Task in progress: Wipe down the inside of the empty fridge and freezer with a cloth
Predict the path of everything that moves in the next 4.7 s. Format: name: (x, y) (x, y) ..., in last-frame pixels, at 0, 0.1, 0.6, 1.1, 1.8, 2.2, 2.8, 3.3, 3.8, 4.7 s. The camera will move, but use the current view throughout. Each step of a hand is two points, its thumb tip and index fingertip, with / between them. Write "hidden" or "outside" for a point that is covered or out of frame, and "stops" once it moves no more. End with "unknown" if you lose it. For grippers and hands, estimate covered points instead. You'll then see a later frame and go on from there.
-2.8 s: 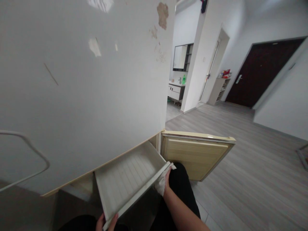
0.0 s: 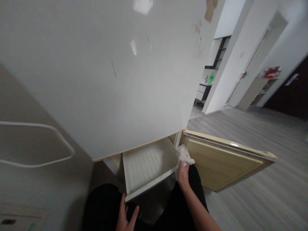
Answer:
white cleaning cloth: (184, 157) (174, 166) (130, 198) (170, 174) (184, 171) (185, 173) (186, 174) (183, 175) (186, 176) (182, 181)
white plastic freezer drawer: (149, 167) (149, 167) (150, 166) (150, 166) (150, 164) (149, 156) (148, 150) (145, 150) stops
white plastic freezer drawer: hidden hidden hidden hidden hidden hidden (151, 161) (148, 161) (148, 162) (152, 176)
left hand: (135, 205)/(124, 195) (136, 204)/(123, 196) (138, 216)/(135, 200) (151, 201)/(150, 195) (152, 178)/(152, 178) (149, 160)/(148, 160) (141, 148)/(144, 147) (140, 158)/(142, 159) (146, 162)/(147, 162) (156, 193)/(157, 193)
right hand: (182, 163)/(179, 159) (167, 173)/(169, 164) (121, 215)/(118, 200) (169, 181)/(165, 168) (191, 180)/(191, 171) (193, 180)/(192, 172) (192, 179)/(190, 171) (190, 179)/(186, 173) (193, 181)/(190, 174) (185, 180)/(182, 175)

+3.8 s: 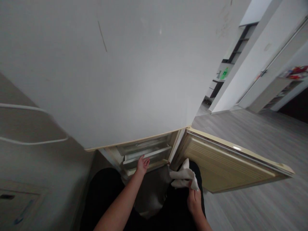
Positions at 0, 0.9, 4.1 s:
white cleaning cloth: (184, 176) (179, 181) (150, 164)
white plastic freezer drawer: (146, 156) (149, 170) (152, 168)
left hand: (144, 155)/(145, 155) (151, 188)/(152, 188) (147, 205)/(141, 191)
right hand: (191, 183)/(188, 175) (183, 181)/(180, 175) (145, 163)/(145, 156)

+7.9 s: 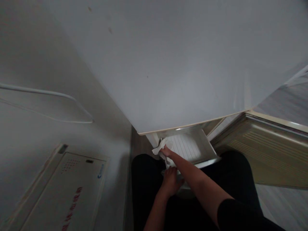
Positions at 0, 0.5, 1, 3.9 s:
white cleaning cloth: hidden (182, 161) (214, 138) (214, 169)
left hand: (183, 181)/(179, 169) (181, 173)/(181, 169) (184, 179)/(181, 169) (186, 177)/(180, 168)

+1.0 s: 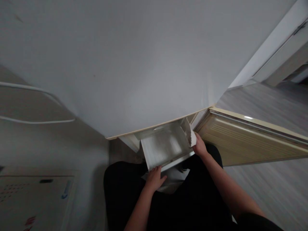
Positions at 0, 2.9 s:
white cleaning cloth: (189, 133) (191, 161)
right hand: (189, 141)/(187, 133) (177, 158)/(171, 159)

